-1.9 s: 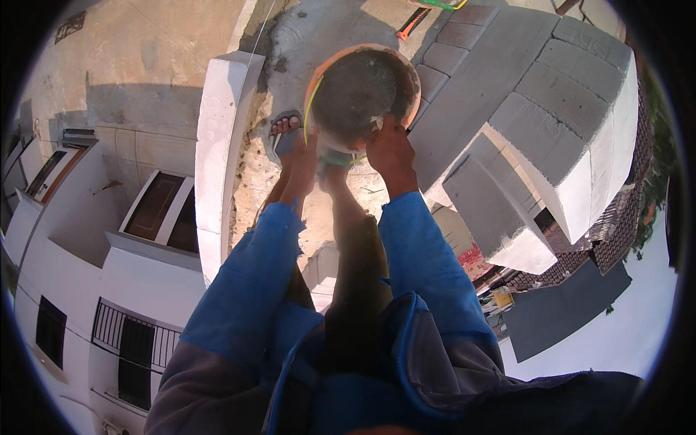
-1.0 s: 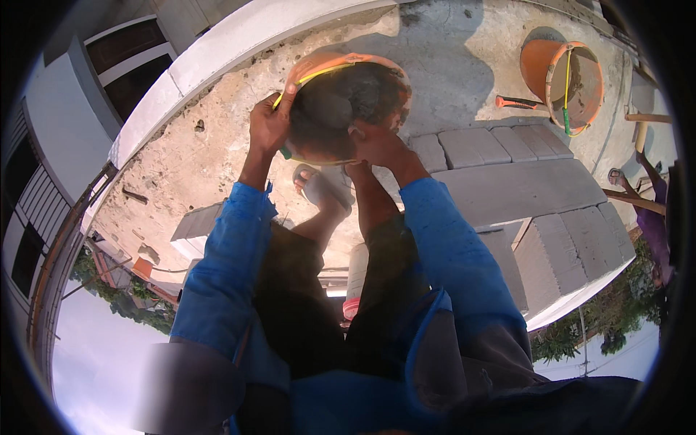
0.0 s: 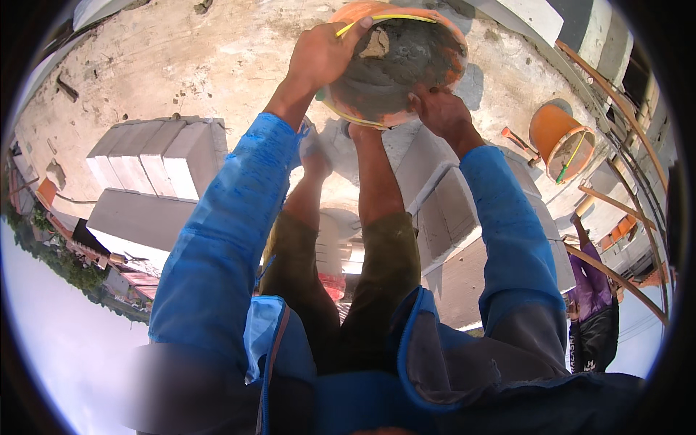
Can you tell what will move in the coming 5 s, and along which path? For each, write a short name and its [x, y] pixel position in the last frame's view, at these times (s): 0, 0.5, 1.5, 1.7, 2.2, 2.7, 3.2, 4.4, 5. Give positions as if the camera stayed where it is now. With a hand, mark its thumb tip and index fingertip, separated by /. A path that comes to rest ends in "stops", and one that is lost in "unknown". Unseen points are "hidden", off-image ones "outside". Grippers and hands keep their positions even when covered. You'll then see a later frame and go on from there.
orange mortar bucket with yellow handle: [394, 65] [349, 47] [355, 44] stops
mason's trowel with wooden handle: [389, 87] [345, 82] [540, 50] [536, 46] [522, 44] [510, 40] [538, 63] [510, 86] [369, 55]
left hand: [369, 24]/[346, 36] [267, 7]/[283, 35] [513, 231]/[514, 212] [521, 231]/[516, 210] [508, 223]/[509, 207] [513, 224]/[506, 204] [516, 219]/[516, 207] [522, 231]/[515, 207] [320, 250]/[303, 217]
right hand: [413, 99]/[418, 88] [384, 100]/[378, 101] [547, 78]/[548, 71] [540, 71]/[543, 64] [523, 61]/[511, 63] [514, 61]/[506, 63] [537, 78]/[528, 76] [514, 113]/[509, 113] [385, 87]/[388, 79]

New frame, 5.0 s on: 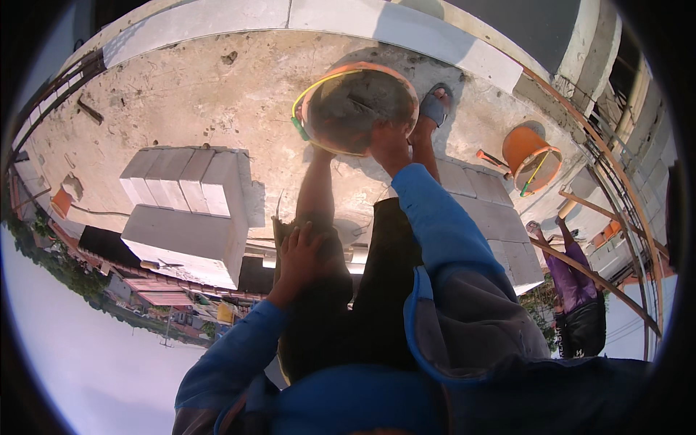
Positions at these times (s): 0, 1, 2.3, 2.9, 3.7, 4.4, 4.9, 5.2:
mason's trowel with wooden handle: [368, 110] [444, 139] [507, 100] [484, 89] [439, 145] [354, 121] [367, 137] [485, 145]
left hand: [334, 253]/[322, 232] [351, 231]/[339, 215] [362, 241]/[350, 226] [360, 240]/[350, 225] [360, 245]/[350, 230] [362, 242]/[351, 227] [357, 234]/[344, 219] [361, 224]/[349, 208]
right hand: [379, 136]/[381, 128] [470, 160]/[465, 154] [507, 109]/[499, 104] [487, 108]/[482, 110] [445, 170]/[445, 163] [356, 138]/[360, 135] [399, 155]/[393, 150] [502, 171]/[495, 163]

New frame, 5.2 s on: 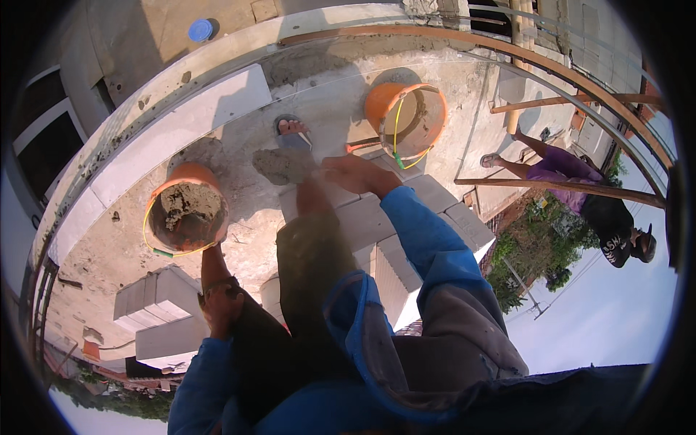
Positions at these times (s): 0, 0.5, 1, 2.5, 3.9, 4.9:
mason's trowel with wooden handle: [291, 166] [418, 63] [467, 77] [284, 121] [238, 208] [362, 90]
left hand: [239, 297]/[227, 288] [247, 297]/[232, 288] [255, 294]/[238, 287] [251, 293]/[239, 286] stops
right hand: [326, 178]/[322, 171] [441, 83]/[441, 73] [468, 109]/[467, 106] [292, 139]/[285, 145] [282, 205]/[273, 192] [365, 108]/[360, 111]

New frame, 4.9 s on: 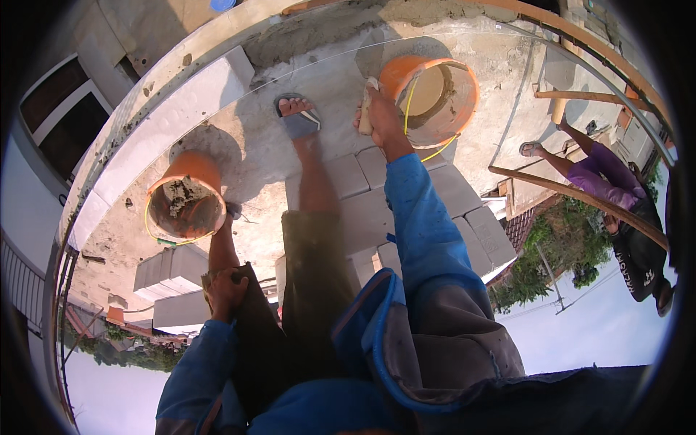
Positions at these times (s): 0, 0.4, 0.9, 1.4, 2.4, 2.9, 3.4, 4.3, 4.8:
mason's trowel with wooden handle: [370, 65] [413, 25] [365, 27] [313, 49] [245, 163] [220, 211] [233, 238] [424, 92] [451, 100]
left hand: [245, 279]/[234, 270] [252, 279]/[242, 271] [251, 280]/[241, 272] [253, 283]/[243, 275] [223, 284]/[215, 276] [216, 294]/[210, 284] [200, 287]/[194, 277] [312, 262]/[306, 238] [237, 283]/[225, 245]
right hand: [372, 87]/[368, 91] [421, 24]/[418, 28] [353, 45]/[364, 45] [300, 76]/[311, 74] [252, 191]/[252, 188] [235, 243]/[244, 237] [234, 261]/[239, 255] [410, 108]/[414, 108] [437, 132]/[430, 131]

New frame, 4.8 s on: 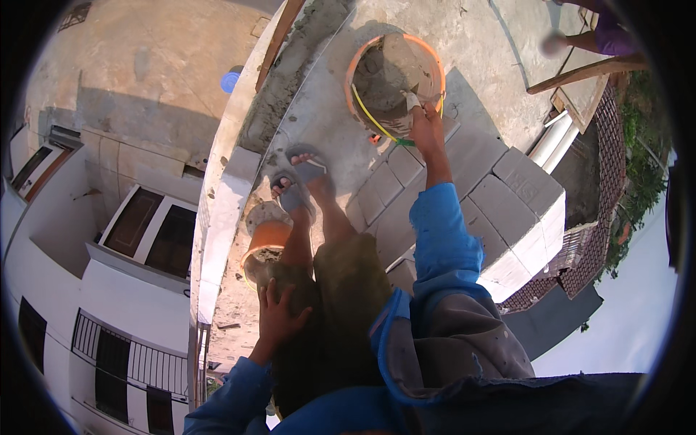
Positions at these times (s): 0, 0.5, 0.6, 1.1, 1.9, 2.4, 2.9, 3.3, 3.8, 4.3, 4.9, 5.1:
mason's trowel with wooden handle: [403, 70] [385, 82] [347, 72] [312, 51] [262, 145] [382, 98] [381, 86] [392, 98] [268, 111] [276, 71] [326, 22] [329, 18]
left hand: [308, 310]/[291, 286] [311, 296]/[300, 280] [309, 293]/[299, 279] [310, 290]/[299, 279] [303, 286]/[293, 274] [315, 286]/[303, 276] [320, 289]/[309, 278] [324, 287]/[312, 275] [340, 287]/[328, 276] [347, 284]/[334, 277] stops
right hand: [412, 109]/[411, 109] [377, 133]/[378, 127] [347, 125]/[347, 121] [320, 57]/[307, 60] [277, 149]/[265, 154] [401, 142]/[410, 127] [386, 114]/[390, 112] [415, 133]/[413, 123] [300, 111]/[283, 100] [308, 69]/[291, 70] [356, 17]/[340, 17] [359, 10]/[346, 10]

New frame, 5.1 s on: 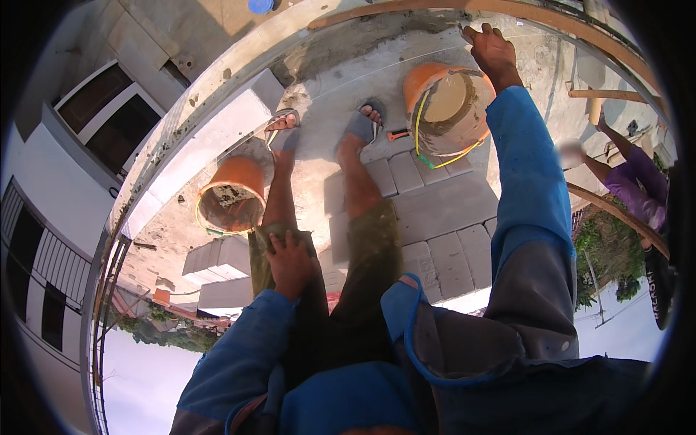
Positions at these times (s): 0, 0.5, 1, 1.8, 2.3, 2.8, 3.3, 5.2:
mason's trowel with wooden handle: [448, 24] [486, 68] [438, 98] [383, 82] [242, 102] [256, 124] [225, 158] [511, 248]
left hand: [312, 259]/[300, 244] [309, 258]/[297, 243] [298, 256]/[289, 241] [287, 252]/[279, 235] [288, 248]/[281, 230] [286, 249]/[277, 231] [282, 243]/[272, 226] [322, 204]/[323, 178]
right hand: [478, 40]/[466, 30] [504, 112]/[508, 93] [427, 119]/[433, 117] [411, 131]/[407, 120] [254, 134]/[269, 119] [275, 160]/[281, 149] [256, 159]/[251, 158] [389, 336]/[388, 328]

